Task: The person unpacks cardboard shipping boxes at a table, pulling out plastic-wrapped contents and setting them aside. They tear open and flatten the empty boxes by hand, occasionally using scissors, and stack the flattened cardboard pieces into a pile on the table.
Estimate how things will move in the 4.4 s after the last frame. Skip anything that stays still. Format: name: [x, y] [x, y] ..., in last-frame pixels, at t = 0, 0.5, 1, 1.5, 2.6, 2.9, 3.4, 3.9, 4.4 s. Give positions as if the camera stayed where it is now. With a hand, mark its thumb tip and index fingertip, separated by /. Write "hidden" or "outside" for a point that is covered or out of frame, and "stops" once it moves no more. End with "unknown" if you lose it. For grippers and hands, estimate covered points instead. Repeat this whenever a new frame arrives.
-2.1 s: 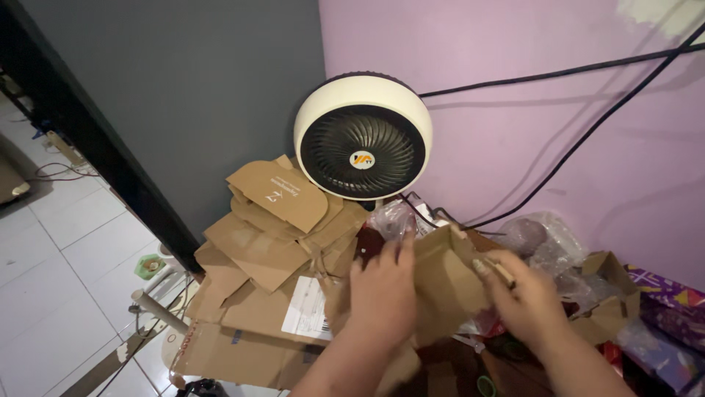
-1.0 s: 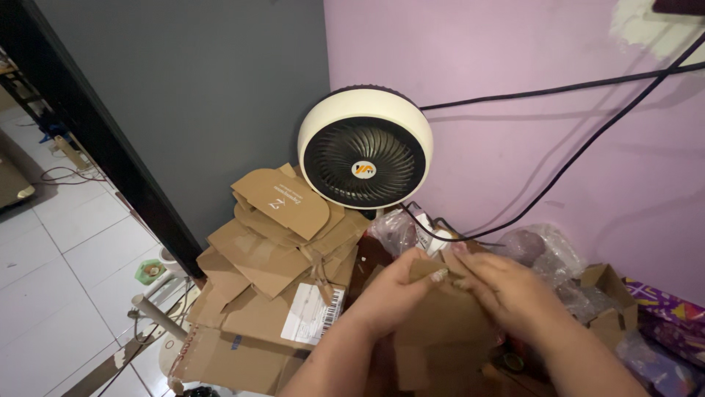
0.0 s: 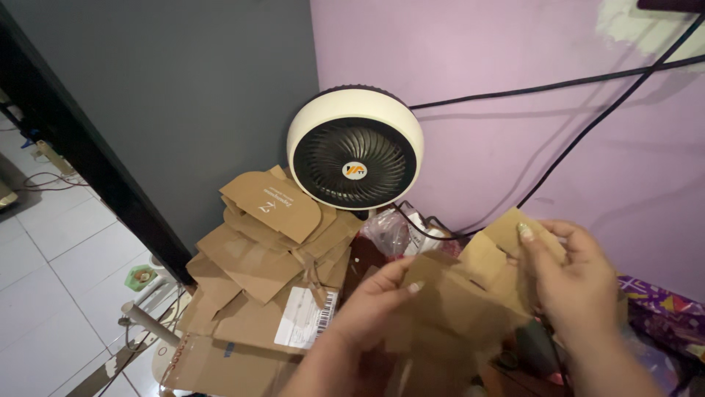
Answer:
small unfolded cardboard mailer box: [463, 309] [465, 303] [481, 304] [482, 294] [368, 268] [291, 234] [269, 204] [287, 195] [261, 176]
left hand: [418, 287]/[432, 259] [440, 297]/[442, 272] [451, 341]/[447, 304] [432, 315]/[444, 313] [329, 252]/[323, 233] [281, 240]/[260, 222] [250, 209]/[253, 213] [270, 207]/[271, 186] [251, 189]/[240, 174]
right hand: [526, 238]/[526, 233] [505, 219]/[511, 203] [491, 247]/[494, 219] [507, 238]/[511, 221] [409, 294]/[400, 271] [326, 257]/[338, 229] [274, 257]/[272, 225] [273, 251]/[283, 222] [261, 235]/[284, 203]

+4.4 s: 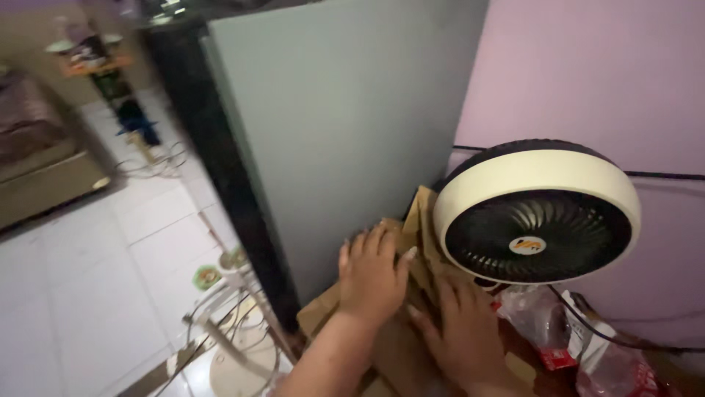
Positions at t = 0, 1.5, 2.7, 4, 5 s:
clear bubble wrap sheet: hidden outside outside outside [341, 366]
left hand: [410, 254]/[393, 230] outside outside unknown
right hand: [416, 311]/[441, 272] outside outside outside outside

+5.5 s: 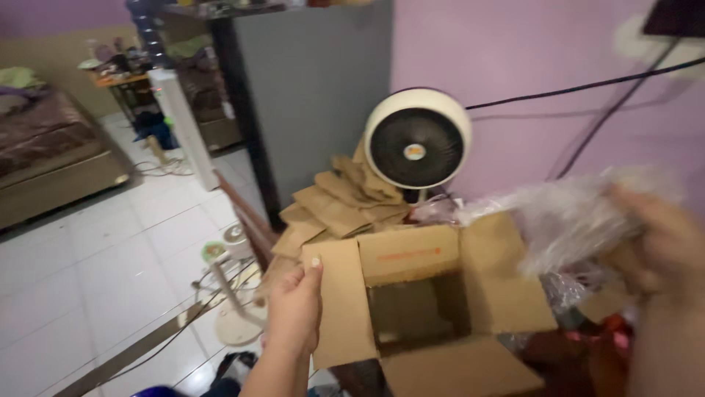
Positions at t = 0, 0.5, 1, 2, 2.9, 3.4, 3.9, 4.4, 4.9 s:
cardboard box with red print: [419, 303] [458, 268] [429, 303] [433, 291] [483, 306] stops
clear bubble wrap sheet: [573, 221] [630, 195] [510, 242] [530, 244] [572, 249] [631, 235] [572, 97] [280, 109] [183, 218]
crumpled plastic wrap with red fragile tape: hidden hidden [452, 212] [452, 212] [466, 219] [482, 236] [464, 155] [236, 183] [126, 273]
bubble wrap with red tape and white label: hidden hidden hidden hidden [526, 248] [600, 248] [545, 140] [275, 149] [158, 239]
left hand: [315, 262]/[327, 270] [369, 247]/[375, 252] [347, 262]/[347, 265] [355, 275]/[343, 281] [473, 259]/[476, 236] [475, 227]/[478, 219] [444, 149]/[453, 130] [228, 176]/[233, 162] [118, 266]/[75, 278]
right hand: [608, 196]/[585, 199] outside [540, 258]/[542, 251] [517, 274]/[519, 263] [533, 257]/[548, 243] [605, 249]/[627, 239] [536, 144]/[547, 124] [277, 157]/[288, 145] [167, 250]/[177, 238]

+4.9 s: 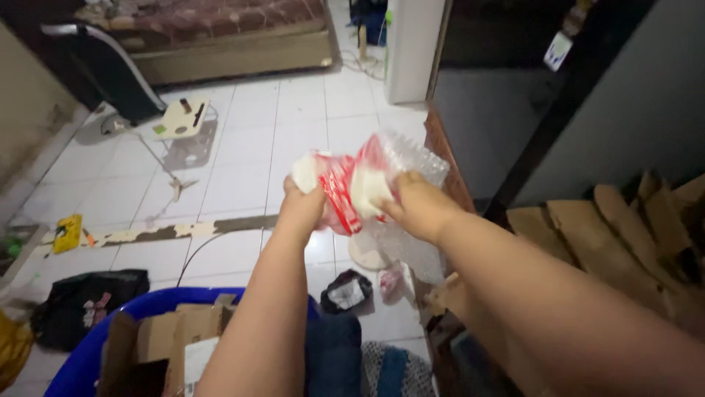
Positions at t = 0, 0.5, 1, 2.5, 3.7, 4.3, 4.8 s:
clear bubble wrap sheet: [413, 176] [411, 287] stops
shiny red ribbon: outside outside outside outside [398, 265] hidden hidden
left hand: [329, 187]/[292, 175] [409, 183]/[394, 160] outside outside [405, 163]/[400, 136] outside outside
right hand: [381, 204]/[393, 191] [508, 230]/[512, 220] outside outside [475, 241]/[467, 203] outside outside

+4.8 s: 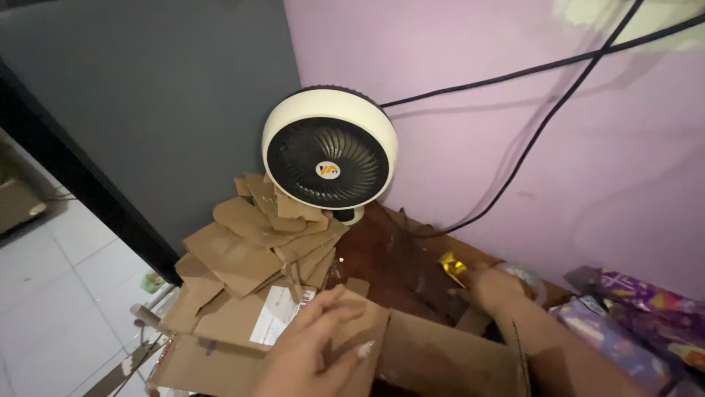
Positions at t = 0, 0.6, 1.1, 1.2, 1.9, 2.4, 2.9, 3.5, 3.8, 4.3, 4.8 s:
cardboard box with red print: [435, 353] [435, 353] [435, 353] [435, 353] [399, 295] [404, 363] [414, 364] [424, 278] [413, 275] [409, 286] [415, 288]
gold foil wrapper: [454, 268] [362, 270] [90, 354] [84, 379] hidden hidden hidden hidden hidden hidden hidden
strip of packing tape with torn cardboard: hidden hidden hidden hidden hidden [431, 366] [454, 325] [497, 237] [505, 263] [530, 320] [541, 338]
left hand: [362, 352]/[357, 311] [364, 285]/[358, 228] [95, 331]/outside [203, 380]/[194, 315] [390, 269]/[364, 248] [343, 259]/[315, 245] [417, 295]/[377, 299] [373, 259]/[356, 267] [465, 289]/[403, 242] [453, 312]/[433, 246] [426, 264]/[413, 232]
right hand: [460, 292]/[463, 273] [395, 268]/[387, 268] [520, 337]/[509, 317] outside/[495, 345] [448, 291]/[440, 306] [450, 339]/[453, 371] [469, 288]/[469, 307] [520, 265]/[511, 272] [476, 287]/[463, 298] [554, 340]/[570, 321] [563, 349]/[572, 342]

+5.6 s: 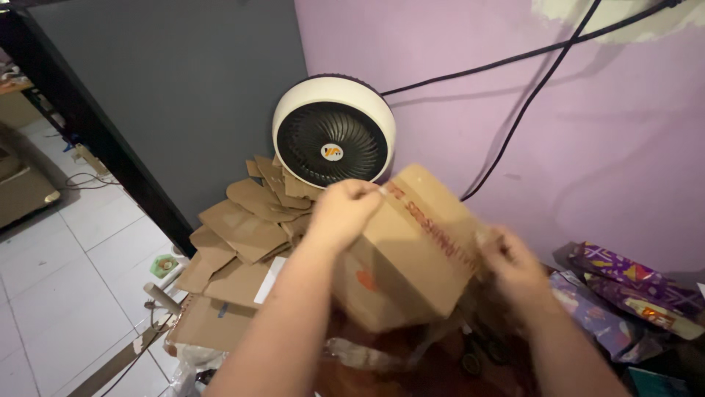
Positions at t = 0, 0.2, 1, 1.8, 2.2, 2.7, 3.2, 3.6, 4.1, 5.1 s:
cardboard box with red print: [410, 248] [399, 263] [368, 256] [364, 260] [337, 258] stops
bunch of torn cardboard scraps: hidden hidden [499, 297] [519, 286] [545, 241] [372, 194] [441, 196] [221, 193] hidden hidden
thin black ribbon: hidden hidden hidden hidden [418, 204] [240, 256] [193, 287] [193, 287] [193, 287] [273, 313]
left hand: [381, 196]/[378, 194] [354, 202]/[348, 204] [402, 253]/[371, 206] [391, 240]/[378, 209] [396, 246]/[398, 172] [278, 195]/[284, 199] [305, 223]/[302, 217] [226, 211]/[244, 189] unknown
right hand: [487, 240]/[477, 239] [467, 235]/[465, 210] [482, 318]/[504, 297] [521, 310]/[532, 303] [560, 217]/[550, 216] [377, 196]/[383, 187] [472, 188]/[485, 167] [247, 233]/[244, 194] [331, 200]/[330, 191] [302, 345]/[331, 322]

